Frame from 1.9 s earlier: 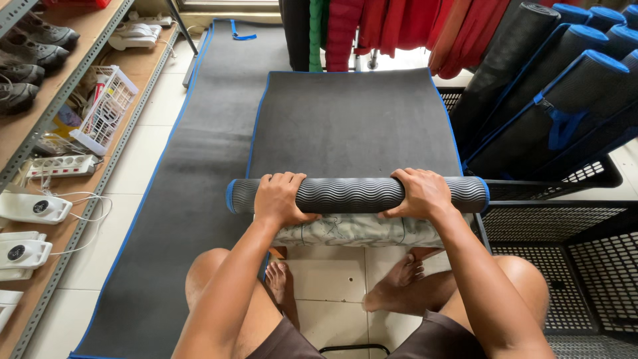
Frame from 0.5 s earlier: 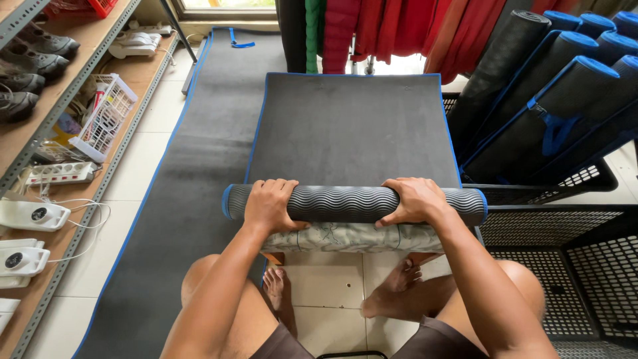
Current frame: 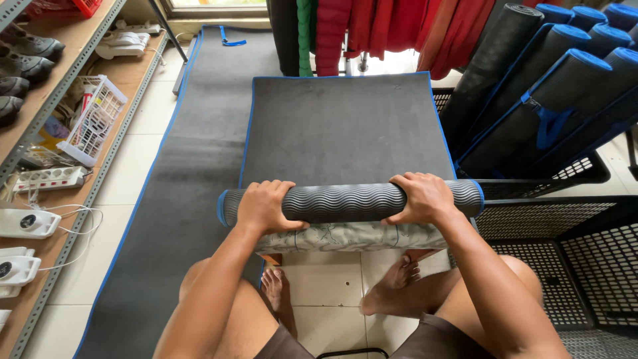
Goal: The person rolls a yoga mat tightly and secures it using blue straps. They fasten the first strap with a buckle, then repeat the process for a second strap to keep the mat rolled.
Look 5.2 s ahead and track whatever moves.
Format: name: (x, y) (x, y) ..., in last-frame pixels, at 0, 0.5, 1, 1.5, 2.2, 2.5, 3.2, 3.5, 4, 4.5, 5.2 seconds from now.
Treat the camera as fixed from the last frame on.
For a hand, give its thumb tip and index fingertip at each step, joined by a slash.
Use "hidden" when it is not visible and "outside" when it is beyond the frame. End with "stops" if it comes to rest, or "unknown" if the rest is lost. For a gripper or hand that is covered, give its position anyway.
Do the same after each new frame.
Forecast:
left hand: (304, 226)/(292, 187) (291, 224)/(276, 190) (283, 230)/(272, 192) (284, 227)/(268, 186) (255, 179)/(243, 179) (249, 181)/(239, 182) (247, 179)/(232, 188) (248, 183)/(235, 187) (247, 186)/(229, 183) (253, 185)/(234, 184) (343, 216)/(345, 180)
right hand: (388, 224)/(392, 183) (410, 225)/(412, 175) (417, 222)/(420, 191) (419, 225)/(420, 181) (416, 217)/(419, 175) (442, 179)/(442, 176) (460, 184)/(465, 172) (464, 187)/(468, 175) (465, 186)/(471, 172) (396, 197)/(403, 168) (378, 220)/(386, 178)

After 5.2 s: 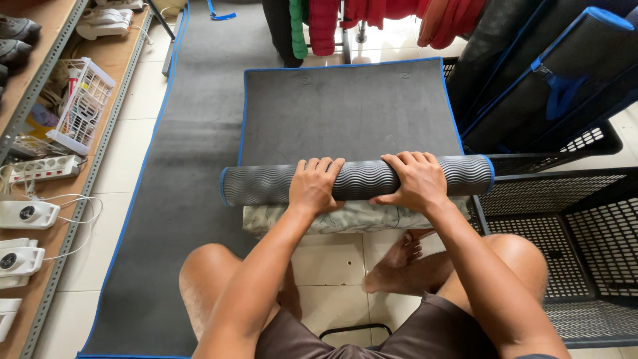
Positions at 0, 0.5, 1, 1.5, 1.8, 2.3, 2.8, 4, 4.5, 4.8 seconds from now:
black yoga mat with blue trim: (357, 179) (354, 175) (353, 170) (353, 168) (353, 167) (350, 164) stops
left hand: (340, 199)/(341, 161) (347, 199)/(341, 156) (391, 193)/(385, 155) (398, 190)/(381, 150) (399, 190)/(381, 152) (393, 187)/(383, 147) (396, 189)/(389, 148) (397, 191)/(392, 147) (401, 189)/(391, 146) (387, 185)/(389, 145)
right hand: (376, 202)/(384, 158) (419, 197)/(419, 152) (416, 193)/(421, 146) (419, 189)/(431, 146) (410, 188)/(430, 144) (413, 187)/(426, 144) (411, 190)/(421, 146) (417, 192)/(425, 147) (412, 186)/(421, 143) (418, 188)/(418, 144)

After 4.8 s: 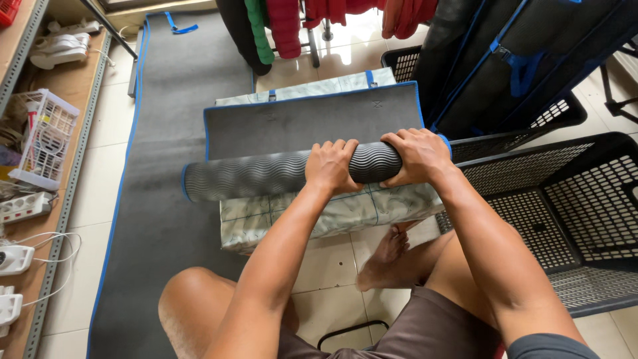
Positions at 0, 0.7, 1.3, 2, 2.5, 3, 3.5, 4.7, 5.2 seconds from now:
black yoga mat with blue trim: (318, 168) (316, 172) (322, 176) (329, 181) (333, 177) (332, 179) (332, 177) (343, 175) (345, 170)
left hand: (358, 185)/(354, 145) (318, 197)/(314, 155) (307, 201)/(303, 159) (286, 213)/(279, 167) (282, 210)/(276, 161) (281, 211)/(274, 167) (265, 211)/(252, 170) (283, 211)/(266, 171) (288, 210)/(271, 170)
right hand: (388, 184)/(383, 140) (385, 199)/(370, 145) (379, 193)/(374, 146) (377, 202)/(371, 153) (351, 203)/(343, 155) (326, 199)/(311, 164) (318, 205)/(302, 159) (308, 210)/(297, 157) (312, 207)/(299, 161)

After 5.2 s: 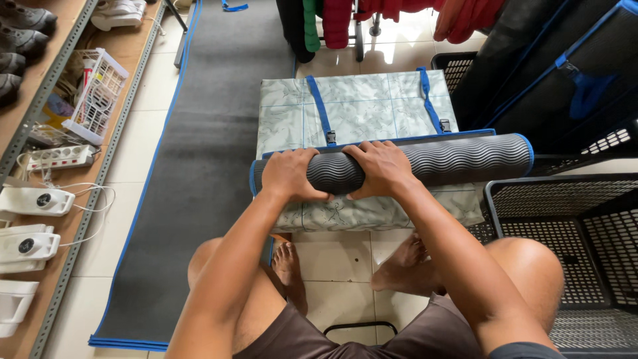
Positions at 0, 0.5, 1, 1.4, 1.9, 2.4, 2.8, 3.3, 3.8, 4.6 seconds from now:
black yoga mat with blue trim: (392, 167) (390, 161) (391, 161) (394, 184) (395, 186) (397, 192) (397, 194) (396, 192) (399, 197) (394, 207)
blue strap with buckle: (320, 107) (320, 107) (320, 107) (320, 107) (320, 107) (320, 107) (320, 107) (320, 107) (320, 107) (396, 188)
left hand: (328, 198)/(316, 155) (339, 158)/(317, 159) (343, 168)/(313, 145) (341, 214)/(312, 173) (341, 223)/(325, 171) (336, 227)/(336, 175) (338, 226)/(335, 188) (340, 223)/(334, 186) (363, 233)/(333, 193) (338, 215)/(350, 220)
right hand: (353, 198)/(346, 151) (342, 191)/(350, 147) (334, 190)/(346, 122) (344, 212)/(356, 170) (349, 216)/(354, 172) (353, 222)/(355, 181) (353, 221)/(353, 181) (360, 222)/(340, 184) (368, 224)/(344, 193) (397, 233)/(398, 185)

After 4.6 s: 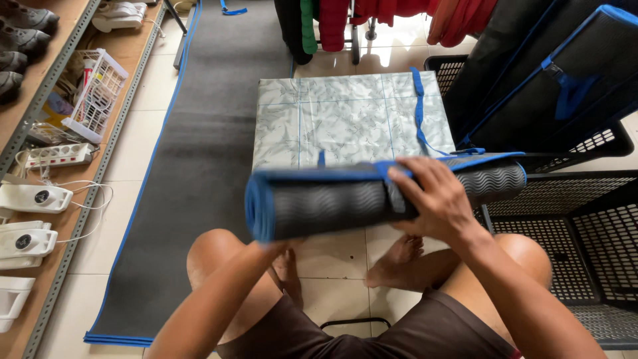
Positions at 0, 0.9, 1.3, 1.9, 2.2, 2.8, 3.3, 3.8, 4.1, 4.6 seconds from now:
black yoga mat with blue trim: (384, 194) (384, 174) stops
blue strap with buckle: (384, 172) (334, 181) (329, 162) (327, 168) (331, 169) (328, 165) (331, 157) (334, 170) (332, 161) (350, 154)
left hand: (331, 204)/(343, 210) (324, 178)/(336, 167) (324, 159)/(326, 140) (323, 171)/(318, 141) (324, 202)/(324, 148) (322, 194)/(320, 144) (324, 191)/(331, 157) (323, 194)/(327, 160) (324, 192)/(326, 160) (325, 173)/(329, 159)
right hand: (387, 220)/(388, 172) (351, 201)/(333, 154) (351, 200)/(343, 161) (338, 203)/(342, 163) (337, 201)/(339, 158) (338, 167)/(335, 132) (347, 154)/(334, 124) (327, 149)/(350, 157) (331, 137)/(332, 138) (356, 140)/(349, 120)

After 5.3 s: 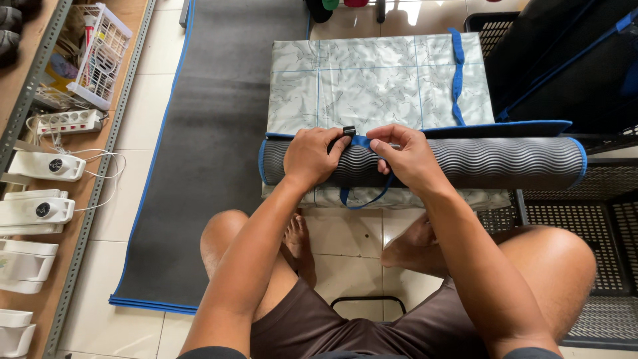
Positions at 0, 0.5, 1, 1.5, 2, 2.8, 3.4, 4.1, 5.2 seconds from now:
blue strap with buckle: (363, 146) (360, 141) (356, 139) (357, 140) (357, 139) (362, 159) (354, 154) (357, 124) (352, 150)
left hand: (348, 140)/(344, 140) (346, 138)/(345, 139) (348, 140)/(346, 139) (350, 139)/(348, 137) (349, 136)/(350, 138) (345, 138)/(349, 141) (344, 147)/(345, 149) (352, 166)/(352, 147) (351, 160)/(346, 147)
right hand: (373, 144)/(369, 133) (370, 138)/(365, 131) (367, 140)/(365, 131) (362, 141)/(362, 132) (362, 142)/(363, 137) (360, 126)/(360, 134) (357, 107)/(356, 115) (373, 40)/(372, 48) (366, 150)/(362, 144)

